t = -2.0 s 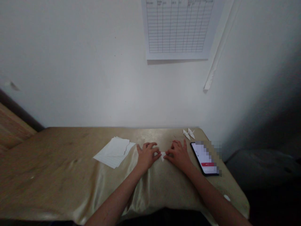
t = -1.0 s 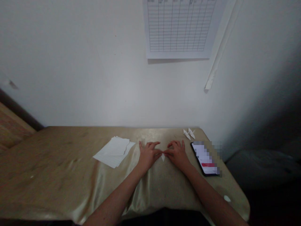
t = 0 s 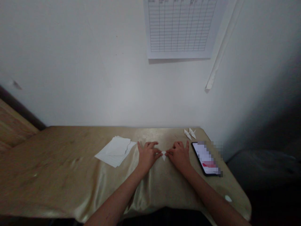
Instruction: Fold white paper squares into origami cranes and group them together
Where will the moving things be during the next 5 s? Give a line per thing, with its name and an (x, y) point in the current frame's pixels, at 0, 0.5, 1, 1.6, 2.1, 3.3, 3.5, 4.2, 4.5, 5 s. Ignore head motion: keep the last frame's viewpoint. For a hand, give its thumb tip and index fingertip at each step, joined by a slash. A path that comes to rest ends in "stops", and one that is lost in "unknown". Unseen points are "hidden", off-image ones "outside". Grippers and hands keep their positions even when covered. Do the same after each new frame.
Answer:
left hand: (162, 154)/(162, 153) (161, 155)/(160, 154) (161, 156)/(159, 151) (162, 157)/(163, 151) (162, 157)/(163, 152) (161, 156)/(162, 151) (161, 157)/(162, 151) (162, 160)/(163, 157) stops
right hand: (166, 153)/(166, 152) (166, 153)/(167, 153) (167, 152)/(168, 153) (167, 150)/(167, 148) (167, 153)/(164, 150) (167, 151)/(166, 152) (167, 153)/(166, 153) (166, 161)/(165, 158) (167, 159)/(165, 159) (168, 155)/(166, 155)

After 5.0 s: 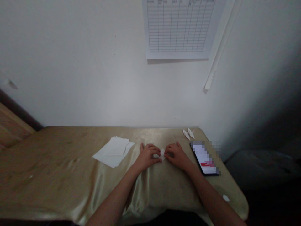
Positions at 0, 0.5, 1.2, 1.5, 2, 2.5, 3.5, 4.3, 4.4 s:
left hand: (162, 161)/(161, 157) (161, 158)/(162, 153) (159, 155)/(161, 152) stops

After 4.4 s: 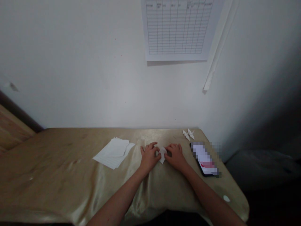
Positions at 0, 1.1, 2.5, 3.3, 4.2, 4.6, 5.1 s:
left hand: (159, 155)/(160, 153) (160, 158)/(160, 152) (163, 164)/(160, 152) (163, 165)/(160, 153) (162, 154)/(160, 151) (161, 154)/(161, 152) (160, 151)/(161, 151)

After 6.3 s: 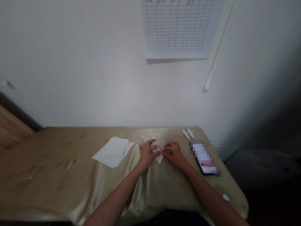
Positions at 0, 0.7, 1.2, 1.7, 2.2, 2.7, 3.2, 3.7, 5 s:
left hand: (161, 152)/(159, 150) (158, 147)/(158, 147) (156, 148)/(158, 146) (157, 153)/(159, 151) stops
right hand: (162, 153)/(162, 153) (163, 154)/(163, 154) (166, 150)/(165, 150) (166, 150)/(165, 150) (165, 152)/(165, 151) (164, 153)/(164, 152) (161, 155)/(164, 152) (162, 156)/(164, 152) (162, 162)/(164, 152)

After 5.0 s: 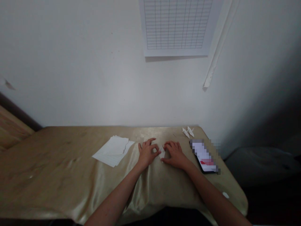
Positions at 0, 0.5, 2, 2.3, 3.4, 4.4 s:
small folded white paper: (162, 153) (161, 153) (160, 149) stops
left hand: (159, 152)/(158, 151) (160, 155)/(158, 152) (158, 153)/(162, 147) (158, 153)/(161, 147) (159, 153)/(156, 143) (159, 152)/(162, 147)
right hand: (162, 160)/(164, 150) (163, 161)/(164, 150) (163, 153)/(164, 153) stops

